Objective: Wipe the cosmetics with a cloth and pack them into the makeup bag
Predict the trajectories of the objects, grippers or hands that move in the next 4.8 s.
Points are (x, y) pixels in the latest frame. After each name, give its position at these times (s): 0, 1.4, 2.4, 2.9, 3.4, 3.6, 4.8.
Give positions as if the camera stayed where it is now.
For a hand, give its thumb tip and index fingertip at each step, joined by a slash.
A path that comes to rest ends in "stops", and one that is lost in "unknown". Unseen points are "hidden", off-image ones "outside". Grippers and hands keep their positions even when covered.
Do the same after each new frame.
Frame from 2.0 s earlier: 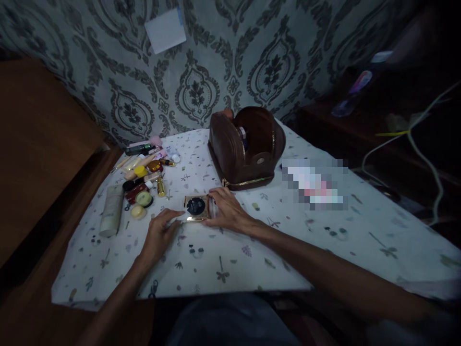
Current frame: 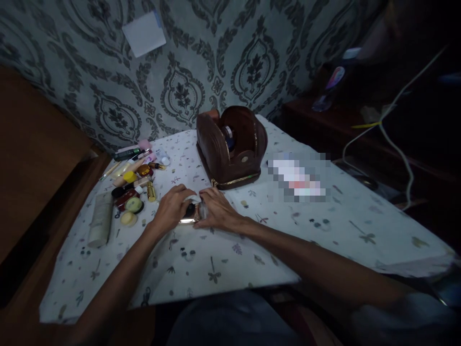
small white cloth: (193, 197) (178, 205) (180, 215) (197, 204) (174, 203) (173, 203) (167, 201)
left hand: (188, 198)/(198, 196) (174, 207)/(182, 201) (175, 220)/(182, 211) (190, 210)/(199, 200) (169, 205)/(176, 196) (168, 204)/(174, 196) (169, 207)/(170, 192)
right hand: (193, 227)/(196, 199) (194, 226)/(193, 199) (191, 212)/(192, 198) (197, 212)/(191, 203) (194, 211)/(190, 201) (194, 217)/(193, 209) (185, 210)/(180, 199)

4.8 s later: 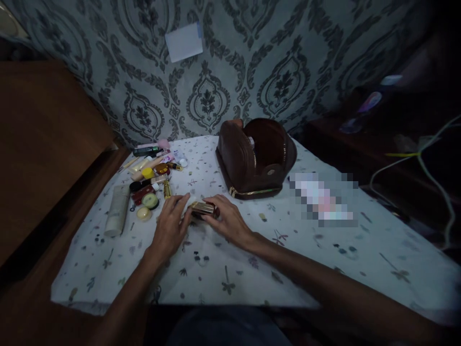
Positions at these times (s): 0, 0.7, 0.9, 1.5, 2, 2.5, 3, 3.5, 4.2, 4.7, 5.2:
square gold compact case: (204, 210) (207, 213) (205, 214) (200, 215) (201, 216) (196, 214) (202, 218) (204, 213) (194, 213) (193, 218) (194, 217)
small white cloth: (189, 203) (195, 206) (190, 206) (186, 208) (192, 209) (182, 210) (188, 214) (187, 211) (185, 213) (191, 221) (183, 228)
left hand: (191, 209)/(193, 194) (188, 216)/(198, 196) (185, 215)/(192, 196) (177, 216)/(188, 202) (182, 219)/(194, 201) (175, 218)/(185, 203) (182, 224)/(194, 206) (181, 218)/(192, 199) (177, 225)/(188, 206) (182, 238)/(199, 220) (178, 236)/(191, 222)
right hand: (204, 214)/(201, 203) (205, 219)/(206, 218) (203, 219)/(203, 218) (201, 225)/(201, 216) (201, 222)/(200, 216) (196, 218)/(194, 214) (201, 225)/(206, 226) (201, 219)/(198, 215) (196, 220)/(188, 209) (199, 222)/(193, 220) (210, 211)/(195, 203)

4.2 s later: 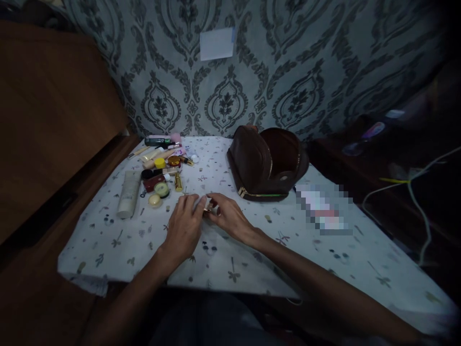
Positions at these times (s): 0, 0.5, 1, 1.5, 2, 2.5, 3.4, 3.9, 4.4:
square gold compact case: (208, 206) (205, 211) (206, 210) (206, 210) (206, 210) (207, 210) (214, 213) (206, 211) (209, 210)
small white cloth: (203, 204) (209, 212) (200, 217) (189, 203) (194, 220) (193, 204) (215, 208) (198, 224) (211, 217)
left hand: (194, 214)/(207, 198) (199, 226)/(218, 212) (194, 224)/(208, 213) (191, 200)/(196, 195) (192, 218)/(201, 215) (192, 200)/(197, 198) (216, 213)/(225, 219) (193, 217)/(202, 225) (208, 213)/(219, 213)
right hand: (210, 213)/(203, 201) (211, 215)/(205, 213) (222, 206)/(209, 197) (212, 225)/(211, 193) (211, 228)/(213, 191) (214, 227)/(216, 188) (212, 227)/(220, 184) (214, 227)/(216, 188) (213, 228)/(215, 189)

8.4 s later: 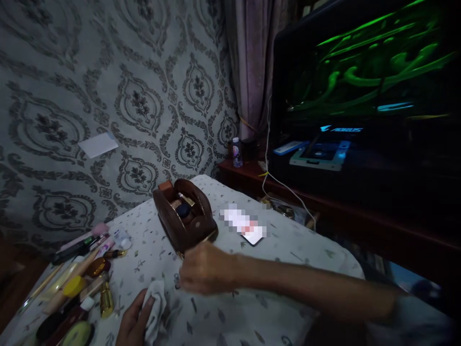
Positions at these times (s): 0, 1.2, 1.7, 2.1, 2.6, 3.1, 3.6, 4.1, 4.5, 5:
small white cloth: (154, 308) (126, 339) outside outside outside outside outside outside outside outside
left hand: (153, 299)/(150, 292) (121, 328)/(126, 321) outside outside outside outside outside outside outside outside
right hand: (177, 279)/(189, 275) (149, 331)/(162, 335) outside outside outside outside outside outside outside outside

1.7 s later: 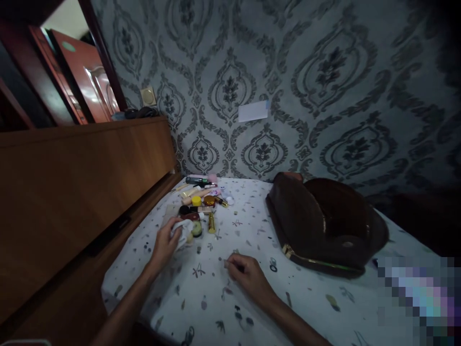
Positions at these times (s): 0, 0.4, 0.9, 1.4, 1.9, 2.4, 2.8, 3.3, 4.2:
small white cloth: (183, 231) (170, 222) (174, 224) (163, 223) (158, 225) (159, 224) (158, 224) (153, 221) (183, 222)
left hand: (182, 228)/(185, 224) (168, 218)/(168, 216) (174, 218)/(174, 215) (160, 217)/(160, 215) (158, 219)/(157, 216) (157, 219)/(156, 216) (156, 219)/(155, 215) (151, 217)/(150, 214) (185, 219)/(189, 215)

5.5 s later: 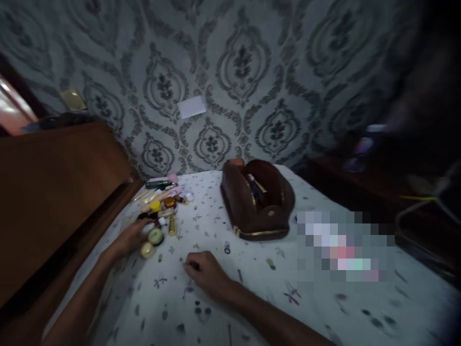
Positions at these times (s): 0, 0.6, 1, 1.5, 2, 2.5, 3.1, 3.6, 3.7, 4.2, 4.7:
small white cloth: (148, 229) (144, 202) hidden hidden hidden (188, 219) (211, 246) (196, 253) (195, 253) (200, 241) (199, 249)
amber jar with gold lid: (169, 203) (169, 203) (171, 204) (172, 206) (173, 204) (194, 223) (217, 254) (208, 254) stops
left hand: (147, 236)/(155, 223) (146, 203)/(150, 202) (176, 205)/(175, 198) (174, 199)/(172, 195) (176, 206)/(175, 201) (195, 223)/(196, 212) (212, 246)/(212, 245) (199, 236)/(201, 233) (198, 235)/(200, 235) (201, 240)/(206, 232) (203, 244)/(204, 245)
right hand: (186, 269)/(186, 277) (184, 267)/(186, 277) (184, 268)/(187, 278) (185, 269)/(187, 278) (186, 271)/(186, 279) (195, 251)/(199, 227) (210, 258)/(211, 253) (200, 271)/(200, 243) (201, 270)/(200, 243) (203, 261)/(204, 241) (200, 266)/(202, 244)

